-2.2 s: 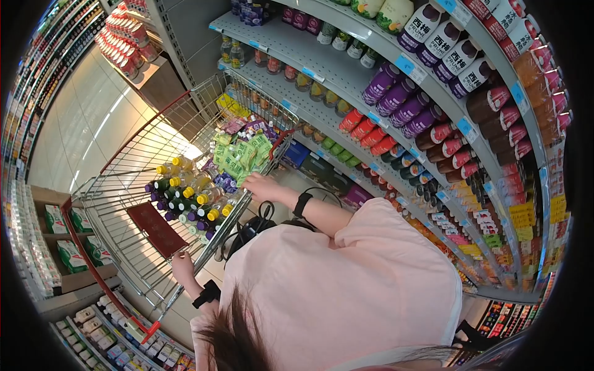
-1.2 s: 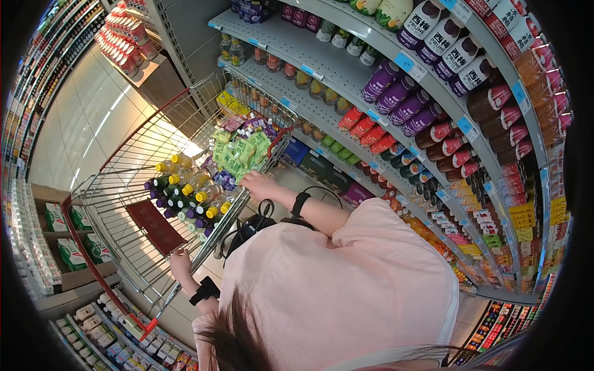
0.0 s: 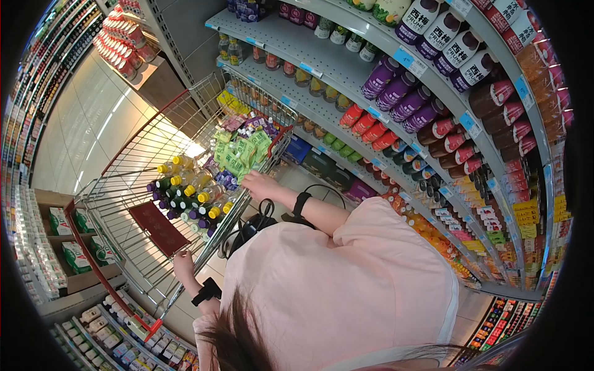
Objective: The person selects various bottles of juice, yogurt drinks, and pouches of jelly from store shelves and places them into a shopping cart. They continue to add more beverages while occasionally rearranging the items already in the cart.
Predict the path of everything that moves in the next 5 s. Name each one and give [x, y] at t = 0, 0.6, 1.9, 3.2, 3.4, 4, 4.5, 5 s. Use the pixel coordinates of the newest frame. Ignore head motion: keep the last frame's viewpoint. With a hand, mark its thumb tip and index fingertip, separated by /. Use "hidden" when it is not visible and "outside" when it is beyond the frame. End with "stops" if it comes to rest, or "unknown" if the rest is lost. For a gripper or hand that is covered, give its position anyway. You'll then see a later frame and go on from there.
right hand: [253, 192]/[246, 188] [252, 194]/[245, 188] [253, 193]/[245, 187] [253, 193]/[244, 187] [253, 193]/[244, 187] [253, 193]/[244, 187] [259, 176]/[250, 169] [378, 73]/[383, 59]

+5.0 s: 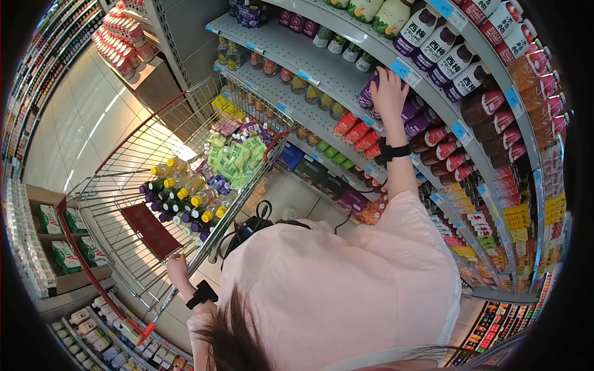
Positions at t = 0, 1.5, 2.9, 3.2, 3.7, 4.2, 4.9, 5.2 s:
purple juice bottle with white cap: [370, 91] [372, 88] [194, 156] [182, 161] [181, 172] [189, 162] stops
right hand: [375, 83]/[380, 70] [379, 71]/[398, 63] [199, 167]/[194, 157] [187, 156]/[181, 150] [186, 176]/[181, 171] [243, 131]/[239, 124] [396, 80]/[405, 76] [392, 99]/[399, 86]

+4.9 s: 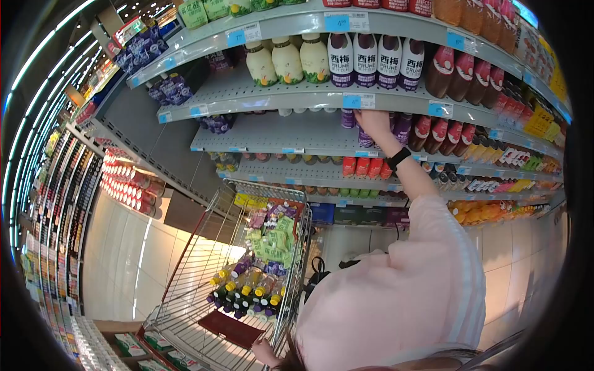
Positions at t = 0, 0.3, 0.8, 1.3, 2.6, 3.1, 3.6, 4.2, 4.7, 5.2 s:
purple juice bottle with white cap: [367, 135] [365, 135] [331, 174] [253, 226] [236, 270] hidden hidden [242, 265] stops
left hand: [265, 340]/[263, 342] [264, 341]/[262, 342] [265, 340]/[263, 340] [264, 334]/[265, 337] [267, 335]/[271, 338] [283, 304]/[281, 304] [287, 289]/[285, 291] [274, 296]/[275, 301] stops
right hand: [356, 111]/[361, 100] [363, 128]/[361, 114] [326, 167]/[327, 157] [259, 235]/[253, 232] [229, 278]/[223, 271] [346, 160]/[344, 144] [378, 133]/[375, 120] [389, 116]/[394, 104] [383, 121]/[387, 101] [383, 116]/[388, 97]

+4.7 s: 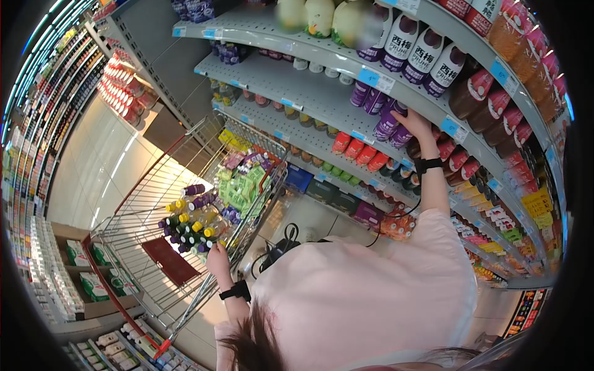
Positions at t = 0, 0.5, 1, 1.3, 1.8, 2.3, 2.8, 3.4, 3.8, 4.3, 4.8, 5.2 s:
pair of purple juice bottles: [394, 127] [395, 127] [397, 127] [388, 129] [277, 157] [208, 186] [208, 181] [210, 193] stops
left hand: [219, 242]/[219, 248] [219, 242]/[220, 247] [220, 242]/[220, 246] [220, 245]/[221, 250] [182, 284]/[184, 287] [179, 294]/[180, 298] [182, 294]/[179, 295] [180, 295]/[177, 295] [178, 295]/[178, 297] [217, 254]/[215, 257] [234, 246]/[228, 247] [233, 247]/[228, 246]
right hand: [393, 113]/[406, 96] [395, 108]/[408, 93] [393, 111]/[405, 93] [378, 119]/[387, 106] [248, 147]/[254, 129] [185, 182]/[190, 170] [188, 180]/[190, 169] [196, 200]/[195, 190] [204, 198]/[204, 193] [249, 209]/[252, 208] [261, 216]/[250, 205] [292, 175]/[289, 165]

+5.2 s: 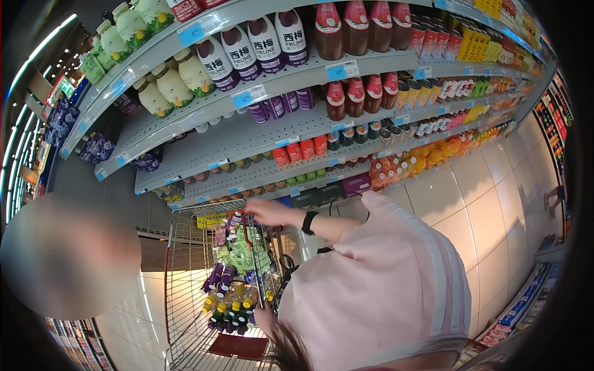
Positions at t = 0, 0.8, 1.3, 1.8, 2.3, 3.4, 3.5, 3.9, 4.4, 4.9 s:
right hand: [257, 216]/[249, 211] [290, 59]/[299, 31] [262, 36]/[274, 14] [248, 31]/[269, 6] [249, 33]/[270, 8] [212, 32]/[245, 6] [212, 33]/[244, 7] [215, 34]/[246, 13] [219, 43]/[240, 26] [225, 55]/[240, 43]

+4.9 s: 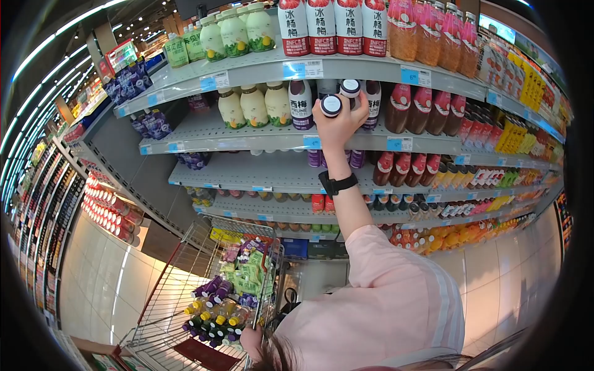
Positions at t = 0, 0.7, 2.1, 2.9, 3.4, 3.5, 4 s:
pair of white-label prune juice bottles: [341, 103] [342, 107] [218, 274] [237, 312] [241, 308] stops
left hand: [258, 324]/[254, 330] [258, 325]/[254, 328] outside [233, 370]/outside [232, 368]/[233, 370] [230, 368]/[232, 370] [235, 370]/outside
right hand: [320, 102]/[336, 98] [322, 109]/[337, 97] [221, 290]/[214, 281] [243, 319]/[234, 315] [236, 312]/[233, 307] [242, 308]/[243, 302] [255, 299]/[256, 298]

